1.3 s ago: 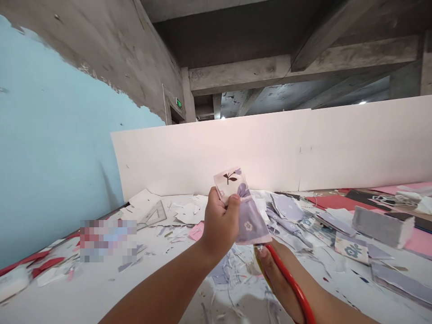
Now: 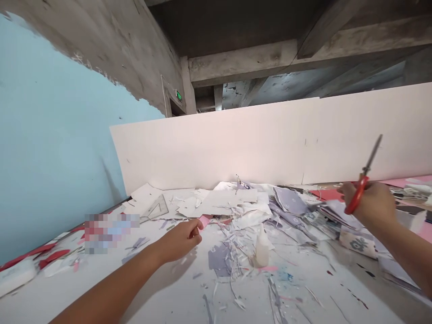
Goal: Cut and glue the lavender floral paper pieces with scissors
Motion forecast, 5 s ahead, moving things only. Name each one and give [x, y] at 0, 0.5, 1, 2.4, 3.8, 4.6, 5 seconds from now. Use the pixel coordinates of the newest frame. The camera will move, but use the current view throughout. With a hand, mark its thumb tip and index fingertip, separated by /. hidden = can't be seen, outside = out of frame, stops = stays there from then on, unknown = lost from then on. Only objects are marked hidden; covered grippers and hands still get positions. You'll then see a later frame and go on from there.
red and yellow scissors: hidden [280, 200] [368, 180] [297, 198] [286, 169] [260, 169] [249, 185]
large lavender floral sheet: [287, 217] [287, 217] [287, 217] [278, 212] [267, 199] [245, 194] [224, 194]
pink rectangular card: [204, 221] [204, 221] [204, 221] [200, 224] [193, 233] stops
lavender paper panel: [290, 200] [281, 193] [339, 191] hidden hidden hidden hidden
white paper sheet: [228, 201] [228, 201] [228, 201] [228, 201] [219, 200] [189, 202] [189, 202]
left hand: [201, 234]/[203, 233] [202, 252]/[203, 258] [204, 254]/[201, 260] [198, 225]/[195, 223] [194, 216]/[197, 211] [230, 179]/[232, 178] [208, 178]/[209, 173]

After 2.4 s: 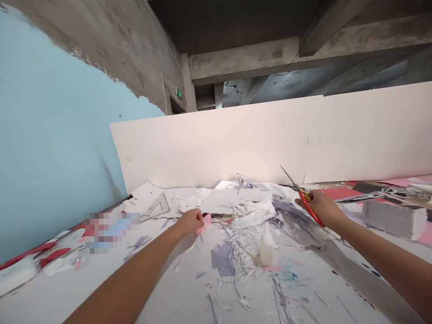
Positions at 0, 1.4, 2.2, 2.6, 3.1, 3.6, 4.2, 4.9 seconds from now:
red and yellow scissors: [303, 196] [293, 167] [266, 166] [254, 184] [271, 130] [259, 166] [254, 171] [256, 177]
large lavender floral sheet: [290, 212] [282, 198] [257, 192] [234, 192] [260, 165] [249, 186] [260, 192] [256, 197]
pink rectangular card: [205, 222] [201, 232] stops
white paper sheet: [229, 200] [223, 198] [195, 202] stops
left hand: [202, 223]/[199, 222] [198, 215]/[200, 209] [235, 177]/[237, 176] [213, 176]/[213, 170] [213, 156]/[215, 149] [208, 171]/[207, 169] [233, 199]/[231, 193] [226, 202]/[228, 200]
right hand: [297, 200]/[307, 202] [286, 176]/[290, 176] [252, 172]/[263, 172] [248, 193]/[257, 185] [273, 141]/[279, 133] [259, 173]/[262, 165] [253, 180]/[257, 174] [249, 182]/[260, 178]

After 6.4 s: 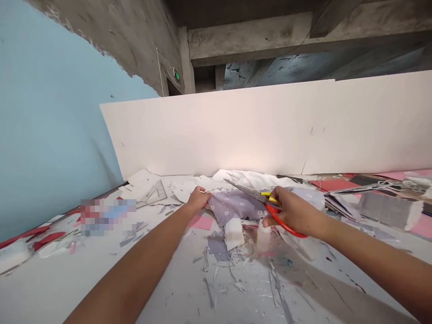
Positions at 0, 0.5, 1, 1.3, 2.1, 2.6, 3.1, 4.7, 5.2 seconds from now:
red and yellow scissors: [267, 203] [268, 211] [269, 219] [266, 217] [269, 217] [271, 220] [272, 217] hidden [278, 236]
large lavender floral sheet: [255, 203] [255, 206] [261, 203] [265, 203] [265, 203] [265, 203] [265, 203] [253, 206] [263, 207]
pink rectangular card: [202, 221] [202, 221] [202, 221] [202, 224] [219, 215] [214, 208] [220, 211] [188, 217] [188, 217]
left hand: [212, 193]/[206, 191] [209, 214]/[207, 209] [208, 206]/[210, 206] [192, 224]/[190, 213] [216, 208]/[215, 208] [213, 202]/[207, 199] [223, 205]/[213, 194] [219, 209]/[210, 195] [223, 215]/[212, 193]
right hand: [265, 220]/[275, 205] [268, 225]/[278, 211] [267, 229]/[280, 218] [262, 228]/[278, 219] [263, 229]/[279, 220] [264, 228]/[279, 219] [268, 225]/[280, 217] unknown

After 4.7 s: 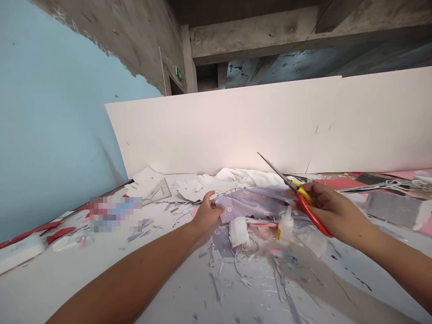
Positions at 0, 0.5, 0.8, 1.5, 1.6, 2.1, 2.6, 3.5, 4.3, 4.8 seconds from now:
red and yellow scissors: hidden [284, 231] [273, 245] [266, 236] [261, 228] [266, 238] [287, 265] [261, 250] [256, 248] [258, 248]
large lavender floral sheet: [260, 202] [271, 203] stops
left hand: [224, 206]/[214, 193] [228, 212]/[216, 191] [224, 209]/[214, 191] [223, 210]/[216, 193] [224, 211]/[217, 194] [224, 215]/[218, 198] [224, 211]/[218, 199] [223, 212]/[216, 200] stops

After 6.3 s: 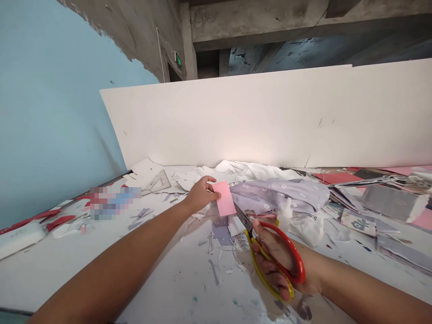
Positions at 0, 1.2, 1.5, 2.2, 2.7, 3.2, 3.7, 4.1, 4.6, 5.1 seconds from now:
pink rectangular card: [224, 198] [208, 199] [204, 202] [189, 214] stops
left hand: [219, 195]/[215, 183] [206, 197]/[201, 186] [217, 196]/[211, 207] [223, 194]/[220, 207] [225, 202]/[219, 205] [229, 206]/[223, 209] [230, 212]/[225, 214] [230, 214]/[226, 215] [228, 208]/[225, 217] [230, 212]/[226, 219]
right hand: [252, 218]/[256, 249] [252, 219]/[257, 250] [254, 217]/[257, 247] [256, 219]/[255, 250] [262, 217]/[253, 258] [256, 210]/[248, 253] [255, 214]/[248, 257] [253, 217]/[249, 258] [250, 226]/[254, 259] [254, 214]/[249, 258]

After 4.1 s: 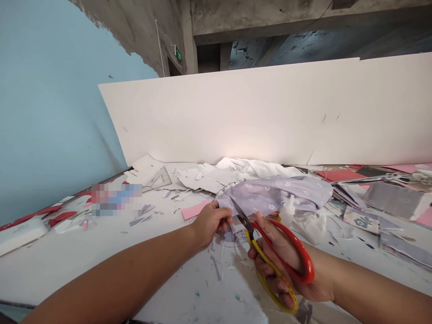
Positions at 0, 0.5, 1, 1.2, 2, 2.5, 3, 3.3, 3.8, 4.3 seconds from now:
red and yellow scissors: [261, 237] [260, 240] [259, 237] [256, 233] [257, 234] [251, 226] [254, 229] [255, 227] [252, 224] [254, 219]
right hand: [256, 214]/[252, 255] [253, 223]/[257, 256] [257, 211]/[252, 255] [252, 208]/[248, 250] [255, 206]/[251, 248] [248, 201]/[247, 239] [251, 204]/[251, 240] [251, 200]/[250, 241] [249, 199]/[251, 235] [251, 202]/[255, 230]

